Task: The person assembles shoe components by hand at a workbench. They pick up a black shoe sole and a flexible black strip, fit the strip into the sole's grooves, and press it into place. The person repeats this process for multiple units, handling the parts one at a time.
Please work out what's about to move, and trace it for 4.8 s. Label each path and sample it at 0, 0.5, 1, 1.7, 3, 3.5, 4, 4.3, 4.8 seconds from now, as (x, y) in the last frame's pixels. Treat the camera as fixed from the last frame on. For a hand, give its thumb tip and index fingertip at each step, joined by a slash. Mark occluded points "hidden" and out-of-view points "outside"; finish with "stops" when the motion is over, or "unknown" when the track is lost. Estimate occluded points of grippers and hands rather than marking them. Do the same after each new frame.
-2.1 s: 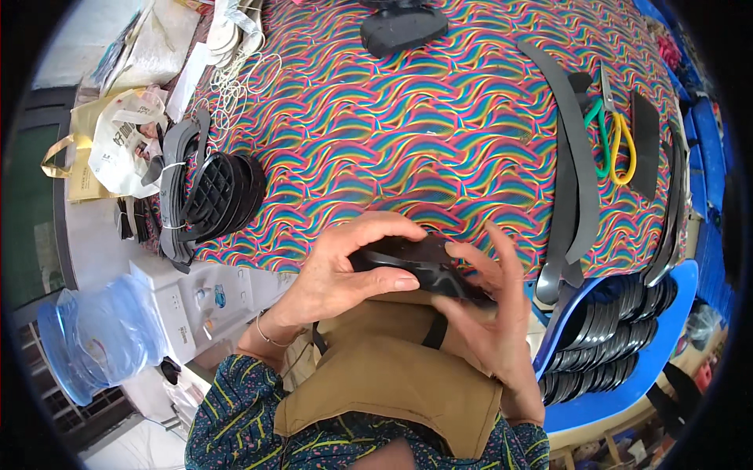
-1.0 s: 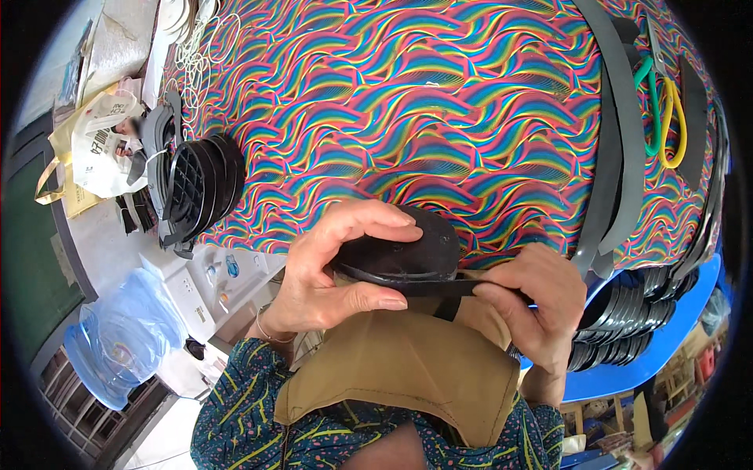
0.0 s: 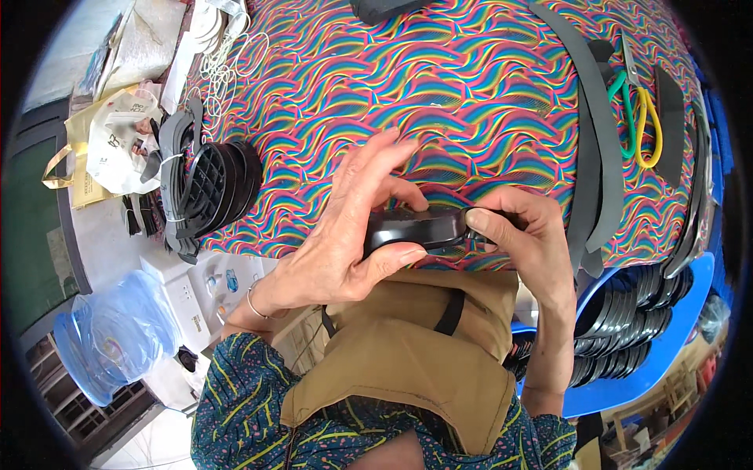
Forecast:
black plastic shoe heel sole: (418, 241) (387, 229) (396, 275) (415, 267) (383, 278) (438, 224) (493, 191) (491, 175) (494, 194)
flexible black strip: (435, 227) (406, 213) (404, 227) (424, 271) (381, 198) (416, 139) (473, 119) (465, 109) (474, 130)
left hand: (421, 264)/(400, 146) (387, 296)/(340, 115) (341, 300)/(379, 169) (418, 308)/(445, 216) (379, 264)/(335, 192) (427, 207)/(397, 128) (460, 174)/(438, 101) (461, 164)/(438, 89) (467, 181)/(446, 111)
right hand: (472, 217)/(470, 220) (453, 201)/(452, 208) (484, 229)/(482, 242) (470, 246)/(474, 260) (485, 272)/(492, 256) (500, 231)/(476, 191) (520, 226)/(506, 190) (512, 238)/(511, 205) (498, 263)/(502, 226)

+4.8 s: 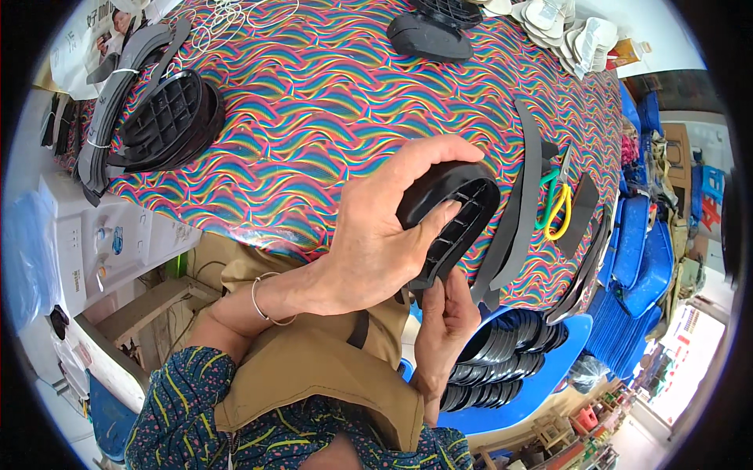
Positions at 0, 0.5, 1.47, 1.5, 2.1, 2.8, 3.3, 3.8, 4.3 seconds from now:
black plastic shoe heel sole: (454, 224) (455, 244) (441, 249) (446, 249) (468, 246) (480, 232) (471, 241) (459, 238) (416, 239)
flexible black strip: (456, 174) (460, 204) (454, 185) (457, 185) (476, 182) (501, 175) (490, 185) (480, 181) (431, 182)
left hand: (456, 209)/(468, 156) (447, 228)/(451, 175) (456, 241)/(456, 165) (464, 249)/(464, 165) (417, 166)/(456, 173) (440, 224)/(458, 204) (451, 210)/(447, 182) (444, 208)/(450, 181) (436, 230)/(460, 168)
right hand: (427, 281)/(436, 252) (450, 300)/(444, 254) (484, 248)/(467, 230) (491, 247)/(474, 228) (517, 248)/(513, 221) (518, 249)/(524, 224) (511, 257)/(505, 231) (502, 251)/(490, 226) (486, 251)/(474, 217)

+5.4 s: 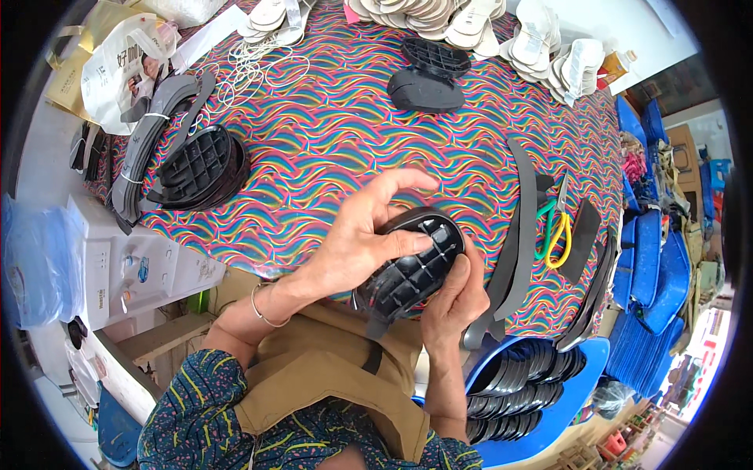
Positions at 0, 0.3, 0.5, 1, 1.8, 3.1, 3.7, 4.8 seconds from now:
black plastic shoe heel sole: (412, 264) (420, 258) (411, 216) (413, 234) (412, 265) (412, 259) (411, 250) (429, 249)
flexible black strip: (421, 213) (425, 208) (412, 157) (417, 183) (424, 212) (405, 260) (416, 251) (438, 238)
left hand: (427, 240)/(429, 187) (426, 233)/(420, 178) (411, 197)/(389, 143) (406, 217)/(382, 162) (426, 243)/(427, 185) (401, 264)/(426, 205) (410, 257)/(417, 199) (391, 235)/(404, 217)
right hand: (461, 255)/(459, 232) (464, 248)/(469, 218) (443, 271)/(442, 245) (432, 267)/(428, 256) (458, 251)/(460, 230) (415, 277)/(411, 244) (417, 272)/(421, 236) (431, 250)/(441, 222)

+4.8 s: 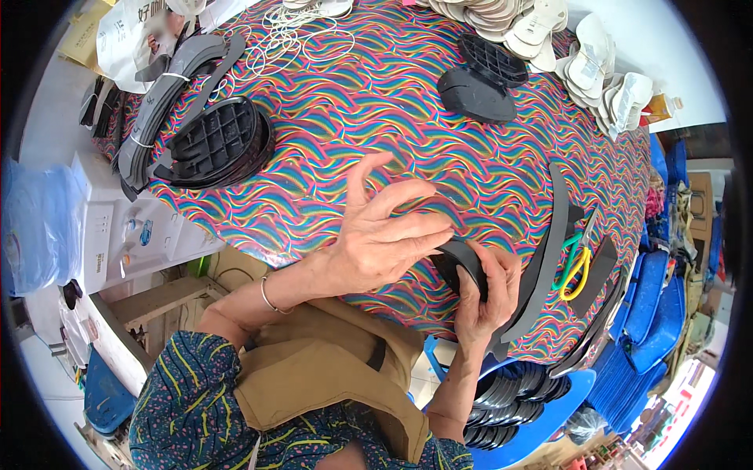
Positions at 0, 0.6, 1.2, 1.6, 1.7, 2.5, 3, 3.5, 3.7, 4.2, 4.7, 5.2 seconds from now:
black plastic shoe heel sole: (456, 268) (476, 262) (447, 252) (445, 252) (449, 254) (443, 248) (440, 243) (455, 277) (452, 300) (483, 256) (480, 259) (474, 268)
flexible black strip: (467, 258) (457, 233) (444, 257) (446, 239) (447, 256) (447, 243) (443, 238) (476, 267) (479, 278) (509, 204) (500, 212) (494, 222)
left hand: (421, 249)/(440, 234) (465, 259)/(464, 207) (414, 258)/(455, 232) (411, 254)/(458, 246) (411, 252)/(457, 245) (417, 243)/(459, 233) (423, 243)/(468, 230) (427, 275)/(452, 270) (430, 335)/(450, 329) (452, 235)/(477, 209) (446, 222)/(469, 240) (457, 217)/(478, 227)
right hand: (457, 268)/(474, 244) (506, 270)/(506, 248) (458, 256)/(465, 241) (465, 244)/(469, 227) (468, 240)/(470, 222) (464, 271)/(476, 260) (447, 258)/(458, 265) (480, 303)/(448, 319) (504, 278)/(456, 278) (511, 296)/(497, 264) (514, 297)/(504, 259) (511, 299)/(497, 266)

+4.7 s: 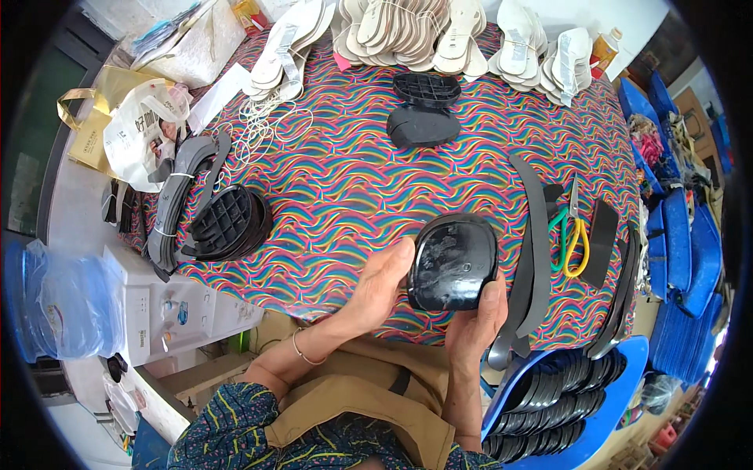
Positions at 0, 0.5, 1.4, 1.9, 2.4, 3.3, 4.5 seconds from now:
black plastic shoe heel sole: (454, 263) (451, 272) (439, 285) (423, 291) (427, 288) (399, 281) (401, 267)
flexible black strip: (459, 216) (455, 227) (447, 242) (445, 263) (444, 247) (413, 235) (414, 218)
left hand: (408, 239)/(440, 250) (413, 232)/(441, 236) (417, 251)/(432, 255) (420, 252)/(432, 258) (415, 267)/(435, 246) (396, 245)/(414, 245) (380, 222)/(410, 219)
right hand: (499, 287)/(484, 257) (498, 290)/(479, 265) (486, 280)/(463, 277) (462, 285)/(449, 283) (478, 277)/(451, 274) (441, 257)/(429, 244) (411, 301)/(437, 237)

